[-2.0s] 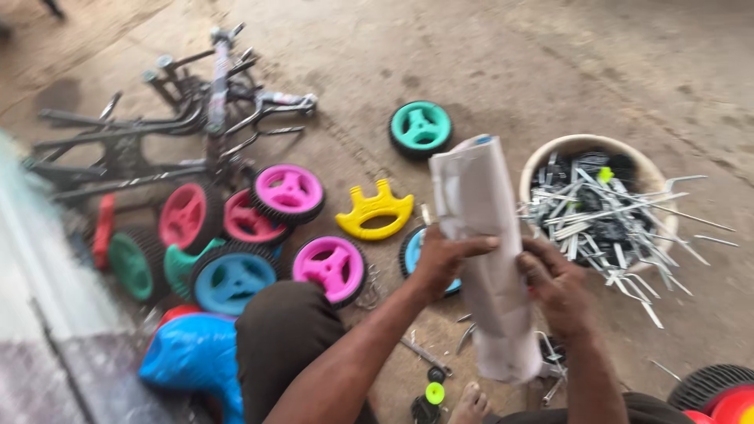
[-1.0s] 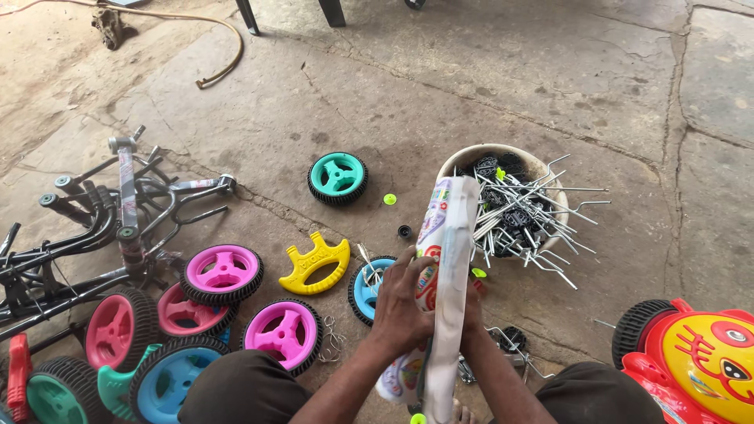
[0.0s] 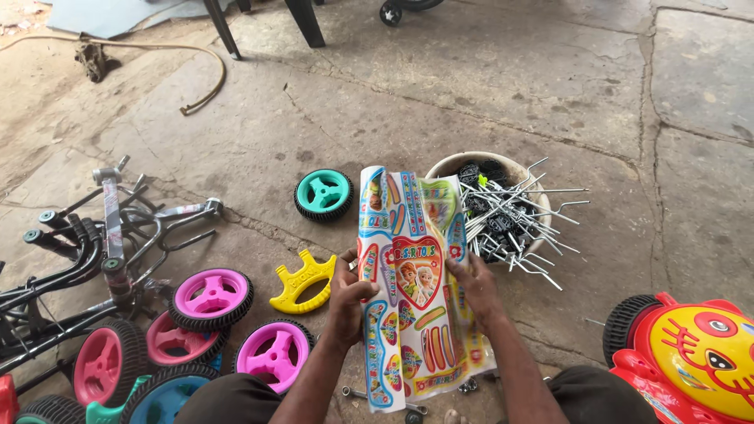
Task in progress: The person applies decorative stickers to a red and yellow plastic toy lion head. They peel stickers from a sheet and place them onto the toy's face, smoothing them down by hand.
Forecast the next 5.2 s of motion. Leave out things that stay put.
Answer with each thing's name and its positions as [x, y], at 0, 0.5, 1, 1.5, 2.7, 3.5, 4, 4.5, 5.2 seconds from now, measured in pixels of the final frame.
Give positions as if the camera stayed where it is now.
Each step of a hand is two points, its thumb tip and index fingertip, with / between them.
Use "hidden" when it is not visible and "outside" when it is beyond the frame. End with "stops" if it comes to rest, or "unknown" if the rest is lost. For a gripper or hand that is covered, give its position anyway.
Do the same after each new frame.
colorful sticker sheet: [418, 289] [428, 301] [437, 285] [448, 296] [430, 300] [387, 268] [461, 317] outside [559, 403]
left hand: [371, 287]/[365, 250] [387, 284]/[389, 262] [387, 288]/[389, 275] [380, 280]/[382, 266] [373, 284]/[378, 276] [361, 313]/[357, 288] [337, 321]/[357, 309] outside/[521, 419] [523, 416]/[515, 390]
right hand: [445, 266]/[459, 254] [453, 293]/[438, 283] [481, 288]/[472, 280] [480, 286]/[477, 272] [464, 293]/[460, 286] [376, 317]/[376, 295] [513, 376]/[459, 329] outside [606, 422]/[607, 381]

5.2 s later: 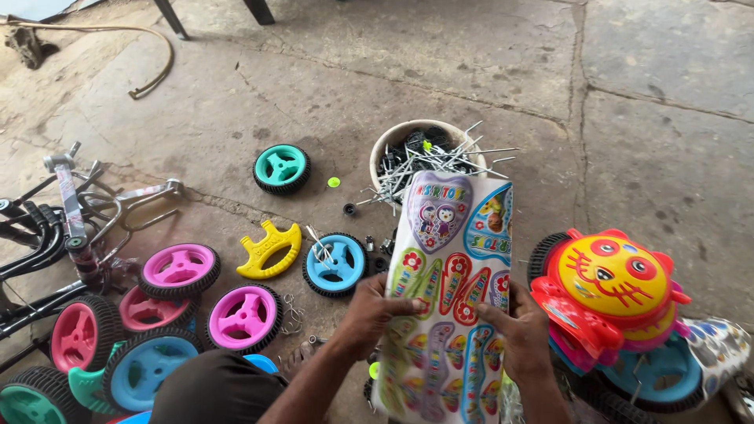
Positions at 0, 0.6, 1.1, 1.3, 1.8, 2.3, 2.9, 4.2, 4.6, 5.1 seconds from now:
colorful sticker sheet: [450, 297] [307, 206] [270, 236] [320, 220] [417, 192] [421, 197] [351, 209] [342, 247] [337, 247] [327, 246]
left hand: [418, 305]/[418, 291] [262, 252]/[293, 206] [196, 257]/[196, 234] [212, 250]/[206, 237] [334, 207]/[328, 204] [346, 199]/[337, 197] [251, 256]/[248, 255] [302, 256]/[297, 245] [398, 322]/[402, 311] [308, 259]/[305, 247]
right hand: [483, 306]/[490, 281] [338, 225]/[311, 217] [350, 237]/[338, 233] [412, 213]/[419, 209] [493, 191]/[496, 187] [496, 187]/[501, 184] [442, 194]/[445, 192] [377, 256]/[379, 249] [344, 305]/[338, 285] [309, 285]/[310, 276]

